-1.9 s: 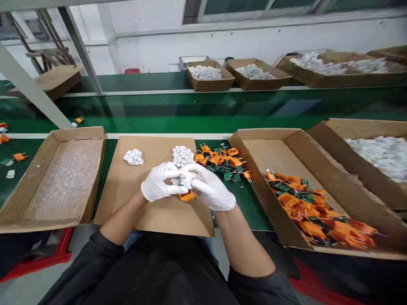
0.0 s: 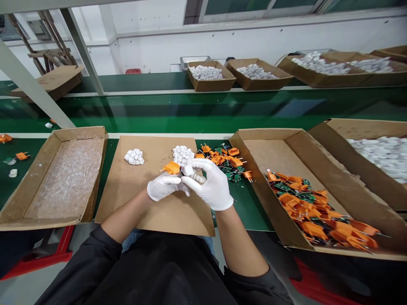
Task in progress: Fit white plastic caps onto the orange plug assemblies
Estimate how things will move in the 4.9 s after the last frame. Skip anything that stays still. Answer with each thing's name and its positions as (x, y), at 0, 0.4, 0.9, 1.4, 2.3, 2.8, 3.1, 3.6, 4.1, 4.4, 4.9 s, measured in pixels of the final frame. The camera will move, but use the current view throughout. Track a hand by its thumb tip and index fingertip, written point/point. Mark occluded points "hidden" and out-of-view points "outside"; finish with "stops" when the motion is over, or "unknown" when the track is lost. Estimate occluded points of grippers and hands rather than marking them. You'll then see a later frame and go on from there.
orange plug assembly with white cap: (172, 169) (169, 167) (169, 168) (170, 167) (170, 166) (166, 170) (167, 171) (165, 174) (164, 174) (169, 171) (162, 177)
right hand: (183, 175)/(186, 168) (179, 178)/(177, 167) (177, 180)/(175, 173) (181, 178)/(178, 168) (178, 179)/(176, 166) (180, 179)/(178, 167) (186, 175)/(177, 170) (192, 175)/(185, 162) (179, 187)/(174, 173) (180, 183)/(177, 174) (181, 179)/(182, 166)

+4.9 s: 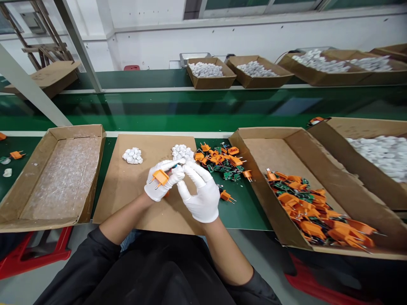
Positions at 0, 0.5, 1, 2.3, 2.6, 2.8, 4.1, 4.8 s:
orange plug assembly with white cap: (161, 177) (162, 174) (164, 167) (161, 169) (162, 167) (163, 163) (158, 119) (110, 123)
left hand: (181, 173)/(182, 164) (183, 173)/(180, 167) (183, 169)/(174, 182) (183, 168)/(182, 162) (182, 166)/(182, 178) (176, 160)/(177, 183) (153, 142)/(164, 147) (155, 144)/(165, 150)
right hand: (180, 178)/(182, 166) (181, 177)/(180, 162) (178, 179)/(176, 166) (182, 175)/(182, 160) (180, 174)/(177, 166) (178, 176)/(175, 166) (171, 125)/(175, 122) (191, 152)/(186, 150)

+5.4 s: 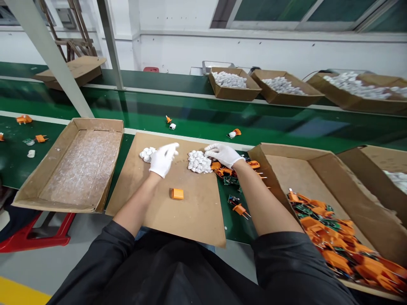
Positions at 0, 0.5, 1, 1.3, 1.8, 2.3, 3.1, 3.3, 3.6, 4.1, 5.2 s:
orange plug assembly with circuit board: (238, 208) (238, 208) (238, 208) (238, 208) (238, 208) (238, 208) (238, 208) (238, 208) (242, 204) (224, 196) (211, 176)
white plastic cap: hidden hidden hidden (157, 156) (172, 158) (192, 162) (193, 172) (199, 175) (197, 174) (206, 187) (206, 172)
left hand: (172, 146)/(176, 146) (153, 145)/(150, 143) unknown
right hand: (204, 153)/(207, 152) (158, 160)/(158, 157) (154, 157)/(155, 152) (156, 159)/(158, 156) unknown

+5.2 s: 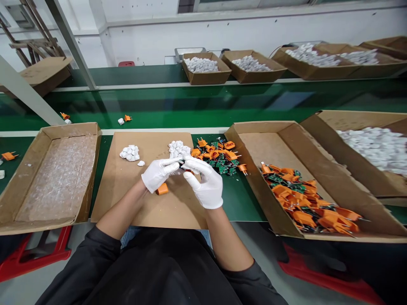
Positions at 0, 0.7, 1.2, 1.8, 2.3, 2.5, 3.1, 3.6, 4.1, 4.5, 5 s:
orange plug assembly with circuit board: (185, 165) (185, 167) (185, 162) (187, 170) (191, 172) (183, 181) (173, 182) (182, 189) (183, 191) (187, 190) (188, 191)
white plastic cap: (180, 162) (182, 161) (183, 157) (180, 166) (182, 169) (178, 169) (185, 166) (178, 171) (181, 173) (184, 175) (187, 177)
left hand: (181, 165)/(186, 161) (183, 171)/(184, 159) (183, 168)/(185, 154) (179, 163)/(188, 151) (179, 163)/(189, 156) (176, 160)/(189, 158) (179, 163)/(183, 173) (181, 169)/(181, 178) (186, 177)/(180, 173) (189, 185)/(186, 174) (191, 187)/(187, 177)
right hand: (184, 170)/(184, 163) (189, 170)/(189, 162) (190, 172)/(186, 161) (177, 173)/(186, 159) (180, 172)/(187, 164) (181, 170)/(187, 166) (181, 168)/(179, 159) (182, 171)/(174, 165) (184, 173)/(176, 167) (181, 177)/(177, 165) (183, 179)/(180, 168)

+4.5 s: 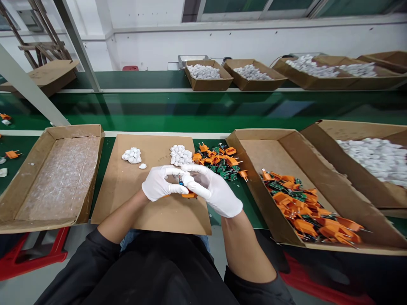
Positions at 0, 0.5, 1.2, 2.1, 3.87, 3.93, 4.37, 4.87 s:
orange plug assembly with circuit board: (188, 194) (189, 195) (190, 194) (179, 197) (171, 170) (170, 170) (168, 171) (167, 170)
white plastic cap: (186, 179) (189, 182) (187, 181) (192, 186) (187, 176) hidden hidden hidden
left hand: (191, 190)/(188, 178) (193, 191)/(189, 181) (192, 188)/(191, 181) (190, 173)/(182, 189) (188, 172)/(187, 184) (189, 172)/(184, 181) (185, 177)/(176, 182) (188, 172)/(179, 181)

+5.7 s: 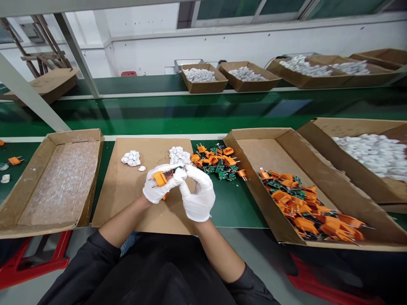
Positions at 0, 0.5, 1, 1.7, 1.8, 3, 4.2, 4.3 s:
orange plug assembly with circuit board: (160, 179) (161, 181) (163, 174) (161, 171) (161, 171) (162, 169) (164, 173) (163, 174)
white plastic cap: (180, 174) (178, 173) (181, 179) (179, 179) (179, 178) hidden (184, 183) (184, 183)
left hand: (183, 178)/(181, 167) (180, 174)/(180, 166) (183, 180)/(183, 181) (182, 177)/(177, 181) (183, 177)/(178, 182) (184, 173)/(177, 184) (184, 175)/(179, 184) (186, 178)/(183, 182)
right hand: (181, 178)/(185, 170) (179, 179)/(178, 169) (175, 181)/(172, 170) (173, 184)/(170, 168) (175, 183)/(171, 168) (174, 178)/(170, 171) (179, 181)/(175, 174) (177, 184)/(174, 172)

